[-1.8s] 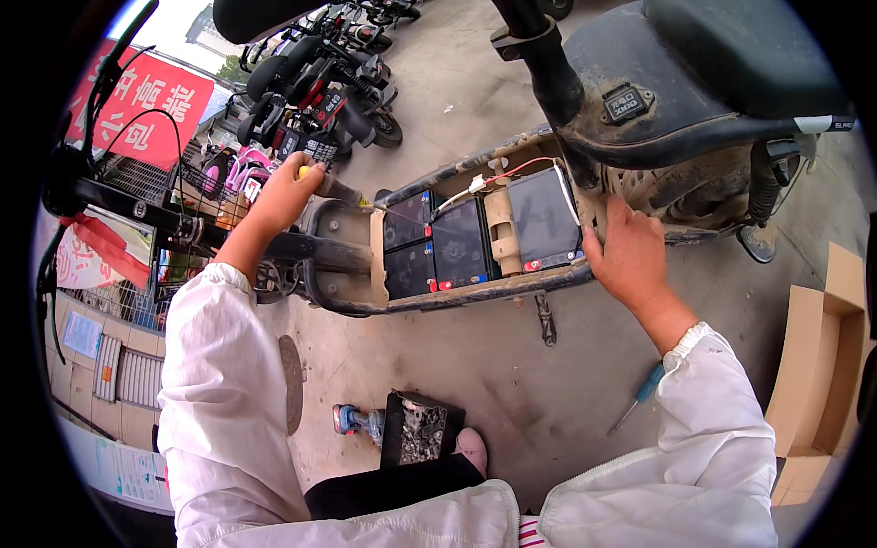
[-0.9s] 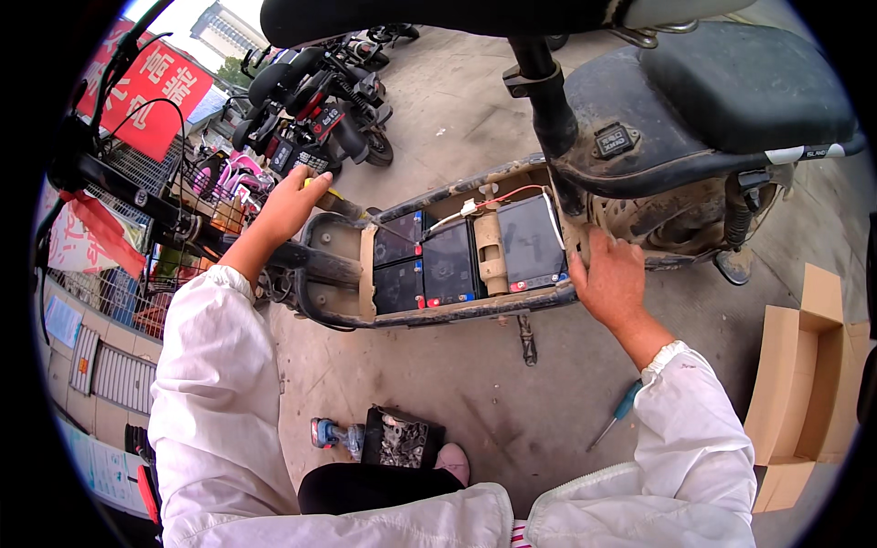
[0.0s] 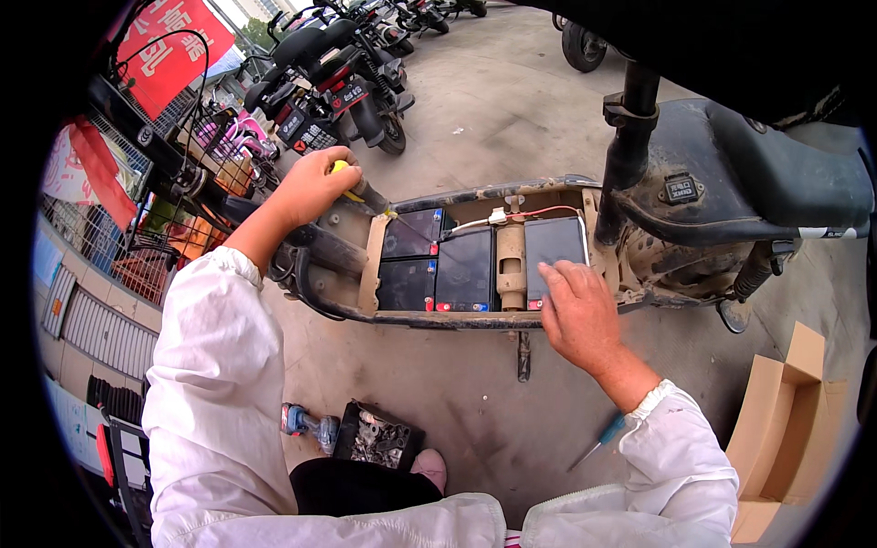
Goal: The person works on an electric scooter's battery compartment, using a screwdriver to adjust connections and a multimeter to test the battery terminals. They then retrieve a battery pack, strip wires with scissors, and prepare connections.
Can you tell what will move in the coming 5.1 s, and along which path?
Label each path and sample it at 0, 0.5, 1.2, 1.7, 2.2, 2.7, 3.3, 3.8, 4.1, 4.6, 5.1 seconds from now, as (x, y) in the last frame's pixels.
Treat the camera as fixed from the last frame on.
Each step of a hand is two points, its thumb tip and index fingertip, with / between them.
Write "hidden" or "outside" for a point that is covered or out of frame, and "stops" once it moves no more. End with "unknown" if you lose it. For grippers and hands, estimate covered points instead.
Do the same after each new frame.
red and white wire with white connector: (497, 216) (497, 216) (497, 216) (497, 216) (497, 216) (506, 215) (497, 224) (499, 242) (493, 244) (500, 229) (500, 229)
left hand: (362, 169)/(353, 174) (363, 160)/(345, 186) (376, 149)/(352, 168) (380, 145)/(355, 165) (377, 142)/(356, 163) (371, 151)/(350, 169) (360, 164)/(353, 169) (385, 156)/(363, 157) (376, 165)/(368, 160) (363, 159)/(356, 163) (355, 167)/(339, 168)
right hand: (550, 302)/(548, 264) (456, 274)/(454, 238) (443, 275)/(452, 230) (443, 270)/(448, 227) (442, 269)/(448, 224) (477, 241)/(472, 207) (460, 234)/(462, 231) (454, 283)/(462, 238) (450, 290)/(461, 243) stops

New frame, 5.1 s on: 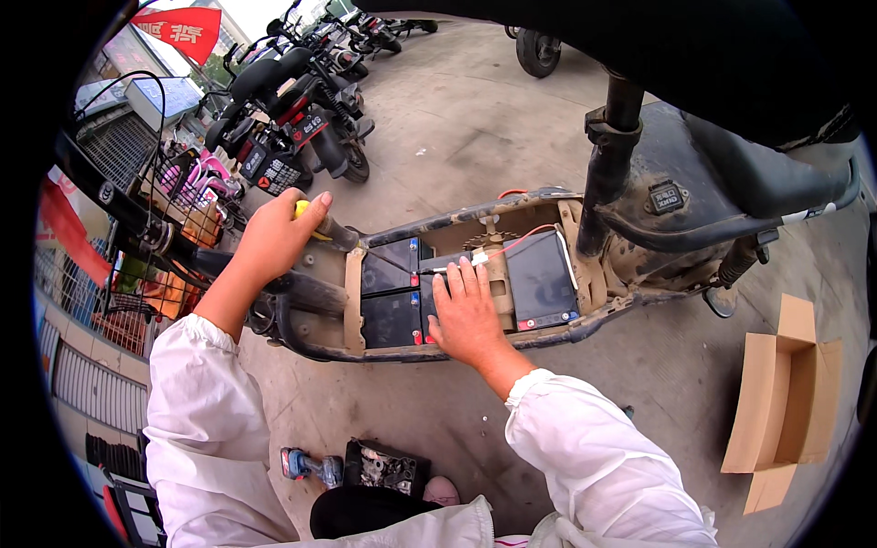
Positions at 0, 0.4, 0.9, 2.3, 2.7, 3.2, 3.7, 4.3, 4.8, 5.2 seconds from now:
left hand: (323, 208)/(306, 210) (322, 203)/(308, 209) (322, 201)/(301, 220) (335, 183)/(313, 209) (331, 187)/(310, 204) (329, 199)/(314, 208) (321, 191)/(311, 202) (333, 184)/(310, 212) (331, 201)/(311, 221) (335, 206)/(318, 219)
right hand: (434, 317)/(441, 276) (435, 317)/(444, 281) (439, 315)/(445, 281) (442, 313)/(450, 296) (443, 312)/(452, 297) (443, 313)/(452, 298) (492, 292)/(486, 279) (581, 274)/(583, 269) (584, 275)/(593, 271) (586, 274)/(593, 271)

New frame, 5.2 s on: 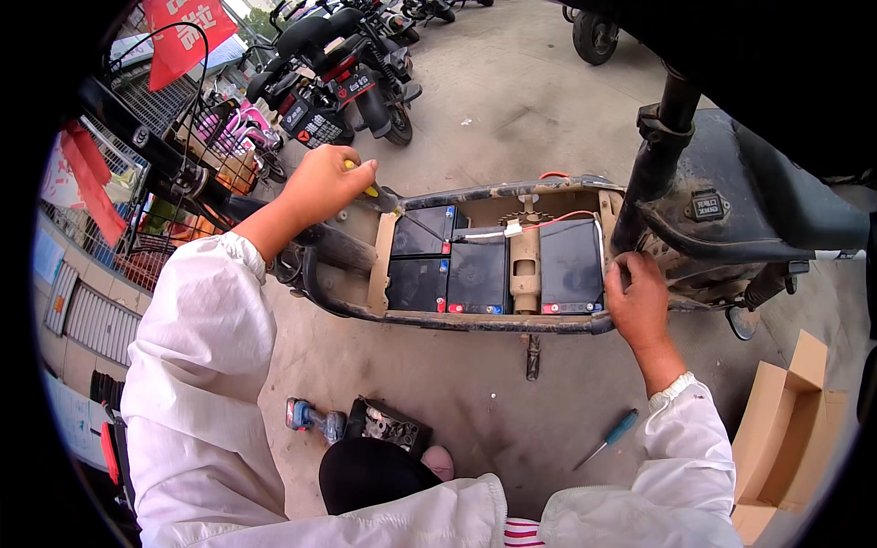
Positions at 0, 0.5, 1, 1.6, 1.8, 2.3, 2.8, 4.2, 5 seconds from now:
yellow and grey screwdriver: (386, 201) (370, 315) (531, 367) (547, 366) (539, 370) (544, 365) hidden (540, 363) (541, 363)
left hand: (375, 167)/(357, 178) (313, 283)/(318, 312) (437, 374)/(446, 378) (457, 419)/(463, 401) (455, 388)/(456, 364) (449, 306)/(440, 272) (439, 304)/(443, 272) stops
right hand: (616, 268)/(623, 266) (588, 312)/(585, 276) (523, 384)/(528, 358) (548, 377)/(527, 326) (539, 378)/(519, 332) (535, 373)/(522, 333) unknown

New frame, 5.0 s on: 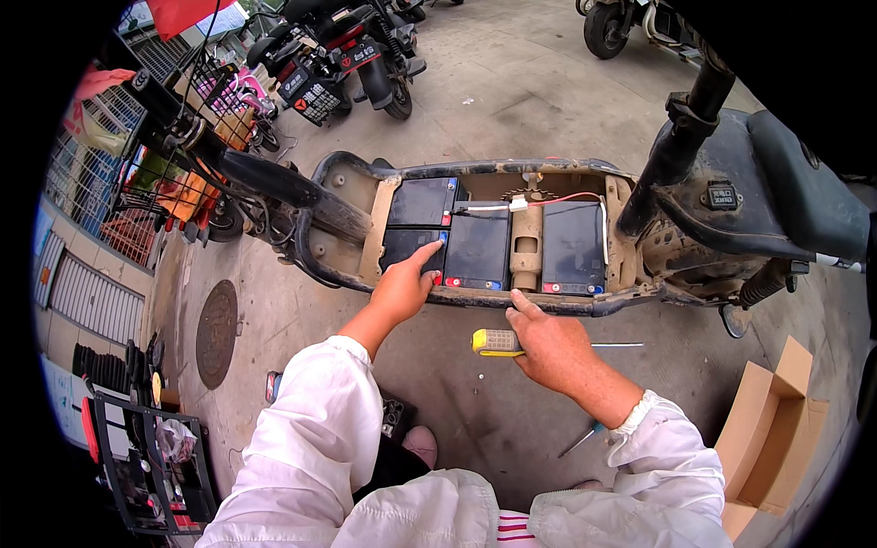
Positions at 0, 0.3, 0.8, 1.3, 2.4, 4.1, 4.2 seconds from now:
yellow and grey screwdriver: (540, 342) (539, 348) (561, 399) (547, 395) (538, 390) stops
left hand: (434, 276)/(437, 244) (448, 277)/(446, 260) (504, 404)/(500, 402) (526, 397)/(526, 385) outside unknown
right hand: (524, 354)/(520, 315) (525, 361)/(514, 323) (559, 407)/(554, 405) (547, 407)/(543, 395) outside/(601, 539) (178, 487)/(188, 486) (171, 480)/(180, 479)

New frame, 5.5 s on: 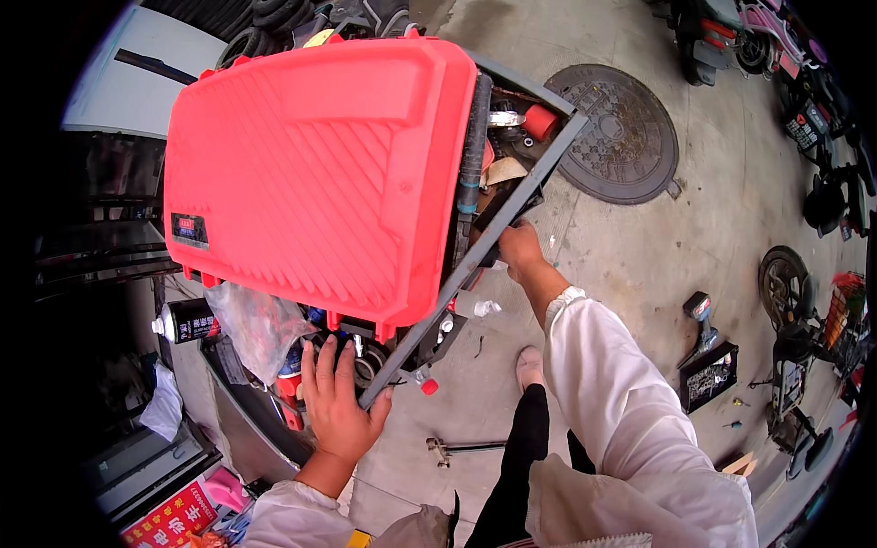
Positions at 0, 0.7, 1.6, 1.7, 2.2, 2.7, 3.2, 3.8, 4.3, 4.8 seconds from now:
black plastic tray of wires: (491, 240) (526, 217) (585, 307) (610, 335) (711, 457) (744, 505) (759, 466) (755, 424) (747, 396) (733, 393)
black power cord with plug: hidden hidden (594, 338) (608, 362) (672, 456) (707, 501) (729, 468) (733, 427) (728, 387) (722, 384)
left hand: (382, 390)/(347, 348) (376, 392)/(344, 352) (370, 389)/(339, 349) (367, 385)/(338, 345) (504, 443)/(492, 425) (720, 484)/(707, 475) (732, 450)/(730, 444) (728, 424)/(729, 415) (714, 393)/(714, 384) (704, 385)/(700, 378)
right hand: (491, 228)/(497, 220) (495, 253)/(507, 242) (610, 409)/(612, 380) (624, 430)/(626, 405) (660, 510)/(669, 493) (686, 534)/(691, 524) (718, 495)/(720, 486) (724, 454)/(726, 444) (719, 418)/(716, 413) (721, 413)/(715, 412)

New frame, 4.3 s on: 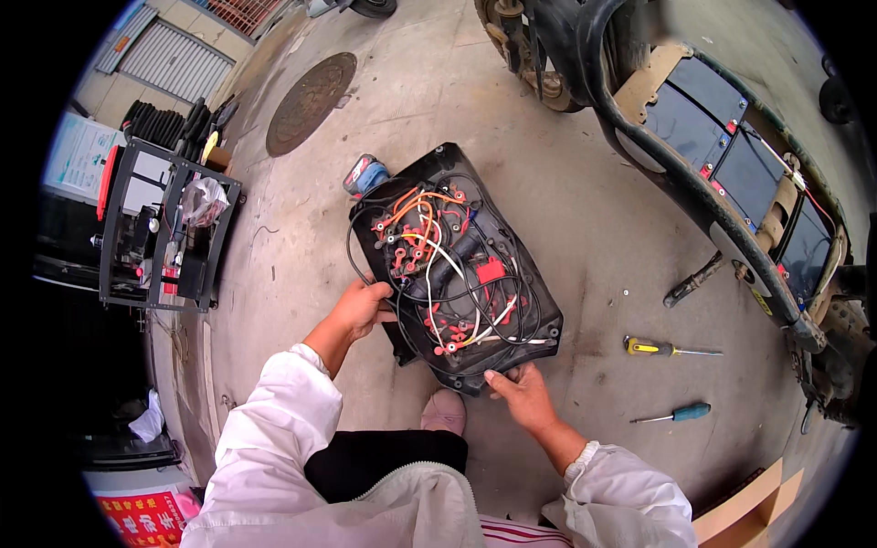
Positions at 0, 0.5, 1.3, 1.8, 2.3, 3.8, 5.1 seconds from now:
black plastic tray of wires: (455, 269) (435, 281) stops
black power cord with plug: (502, 290) (492, 289) (487, 292) (460, 284) (428, 279) (426, 308) (433, 306)
left hand: (391, 292)/(399, 277) (378, 284)/(372, 274) (398, 265)/(391, 255) (404, 274)/(400, 253) (299, 240)/(311, 233) (320, 247)/(332, 244) (328, 254)/(319, 233)
right hand: (490, 372)/(498, 362) (514, 362)/(515, 365) (532, 343)/(529, 345) (537, 338)/(533, 343) (541, 339)/(538, 346) (486, 341)/(484, 319) (515, 345)/(527, 350)

